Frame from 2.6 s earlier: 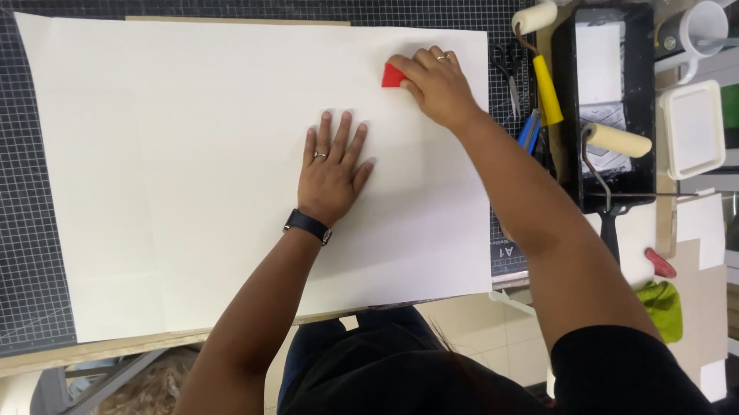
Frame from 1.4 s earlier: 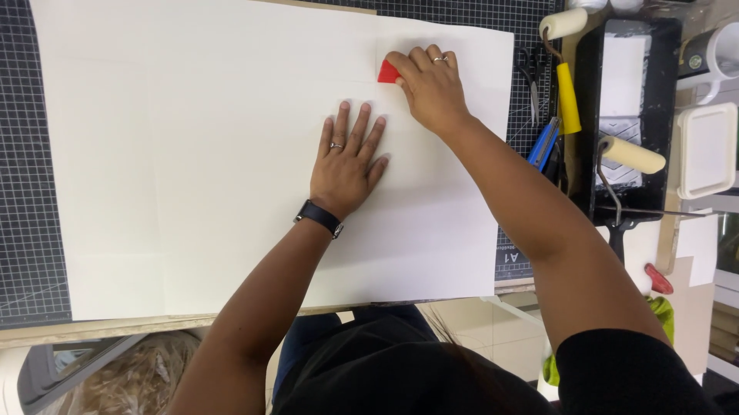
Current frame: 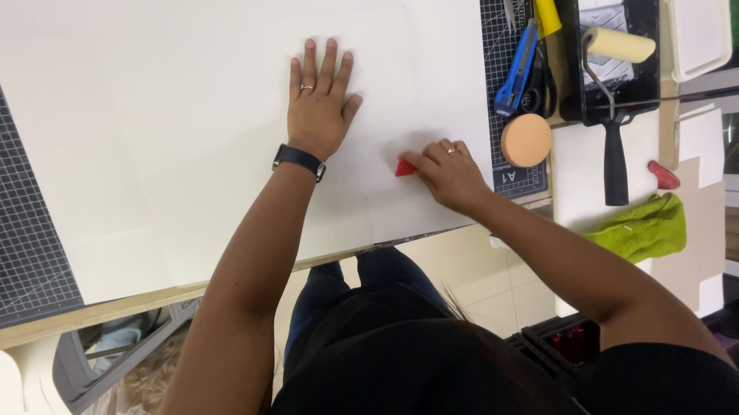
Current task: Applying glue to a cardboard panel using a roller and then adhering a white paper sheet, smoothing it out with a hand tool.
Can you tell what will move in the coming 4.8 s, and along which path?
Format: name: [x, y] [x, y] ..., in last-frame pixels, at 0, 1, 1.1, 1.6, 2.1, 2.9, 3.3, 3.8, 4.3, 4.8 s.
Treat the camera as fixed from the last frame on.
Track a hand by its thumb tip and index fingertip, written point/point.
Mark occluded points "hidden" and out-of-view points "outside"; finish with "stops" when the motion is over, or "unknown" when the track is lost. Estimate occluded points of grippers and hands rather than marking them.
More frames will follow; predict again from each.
red plastic smoothing tool: [409, 166] [379, 173] [379, 186] [427, 175] [400, 19] [431, 150] [420, 43] outside [395, 15] [414, 167]
left hand: [359, 94]/[350, 53] [346, 165]/[340, 126] [345, 165]/[339, 126] [344, 165]/[340, 127] [373, 165]/[367, 127] [393, 85]/[386, 41] [393, 85]/[384, 43] [386, 85]/[377, 42] [371, 70]/[353, 28] [378, 86]/[382, 53]
right hand: [419, 168]/[406, 154] [389, 184]/[374, 166] [388, 190]/[375, 174] [438, 181]/[428, 166] [412, 32]/[402, 5] [426, 157]/[439, 166] [416, 52]/[425, 60] outside [410, 22]/[408, 8] [425, 165]/[415, 157]

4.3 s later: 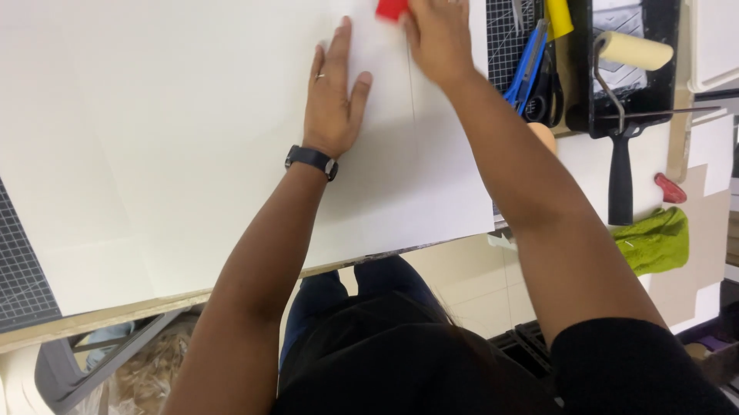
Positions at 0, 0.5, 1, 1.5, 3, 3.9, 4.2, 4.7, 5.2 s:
red plastic smoothing tool: [394, 8] [409, 175] [407, 190] [374, 196] [344, 25] [367, 28] [371, 72] [386, 40] [348, 11]
left hand: [364, 72]/[345, 24] [372, 87]/[378, 51] [375, 103]/[373, 60] [375, 102]/[374, 60] [304, 171]/[284, 133] [366, 213]/[373, 177] [368, 217]/[373, 180] stops
right hand: [410, 16]/[407, 1] [421, 173]/[410, 164] [437, 185]/[413, 186] [409, 193]/[380, 190] [361, 41]/[353, 14] [381, 45]/[375, 18] [382, 84]/[378, 66] [407, 51]/[394, 26] [381, 16]/outside

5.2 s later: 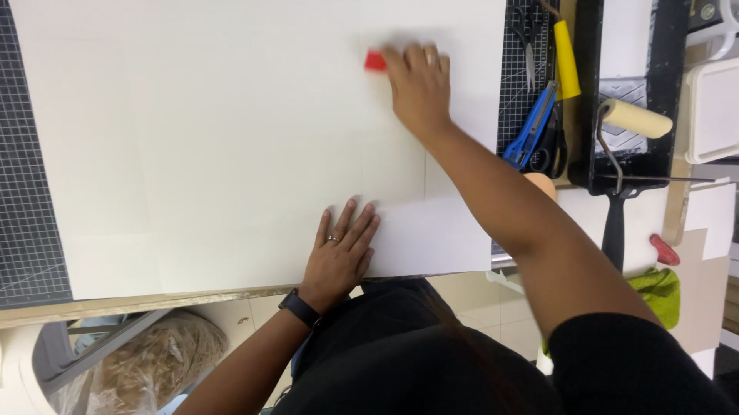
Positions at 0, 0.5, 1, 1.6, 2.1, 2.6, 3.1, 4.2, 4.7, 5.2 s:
red plastic smoothing tool: [378, 61] [376, 56] [369, 180] [370, 180] [370, 207] [401, 186] [389, 208] [386, 194] [411, 199] [411, 25]
left hand: [372, 248]/[379, 215] [372, 248]/[379, 217] [367, 268]/[378, 235] [359, 284]/[371, 253] [362, 280]/[372, 250] [359, 276]/[369, 255] [359, 279]/[371, 256] [355, 275]/[364, 260] [367, 258]/[371, 232] [364, 261]/[366, 234]
right hand: [406, 68]/[387, 53] [406, 62]/[389, 55] [380, 187]/[374, 174] [379, 187]/[377, 174] [379, 217]/[375, 201] [406, 200]/[412, 182] [397, 210]/[395, 202] [392, 208]/[396, 193] [420, 209]/[417, 193] [420, 40]/[421, 11]

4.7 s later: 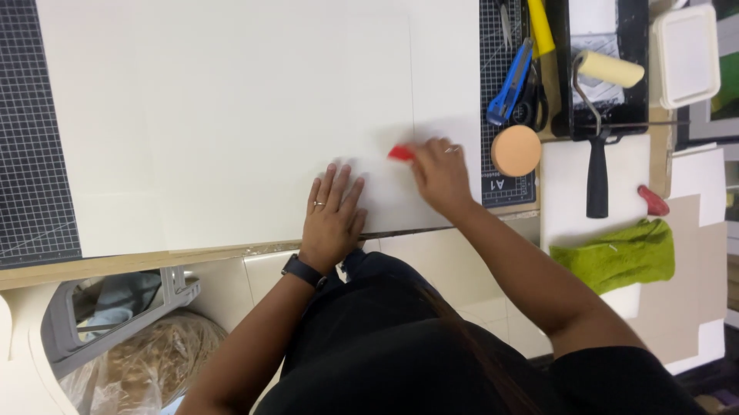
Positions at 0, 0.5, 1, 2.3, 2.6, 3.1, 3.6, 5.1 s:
red plastic smoothing tool: [402, 153] outside [297, 133] outside outside [9, 160] [499, 128] [478, 167]
white paper sheet on cardboard panel: [263, 92] [263, 92] [263, 92] [263, 92] [263, 92] [263, 92] [263, 92] [260, 168]
left hand: [362, 208]/[363, 178] [358, 207]/[358, 178] [244, 180]/[217, 151] [138, 257]/[135, 228] [138, 258]/[135, 229] [79, 223]/[86, 209] [83, 157]/[63, 138] [209, 279]/[224, 265]
right hand: [410, 164]/[407, 147] [401, 3]/outside [339, 141]/[331, 126] [94, 13]/outside [101, 23]/outside [146, 176]/[136, 143] [498, 141]/[529, 118] [241, 270]/[233, 236]

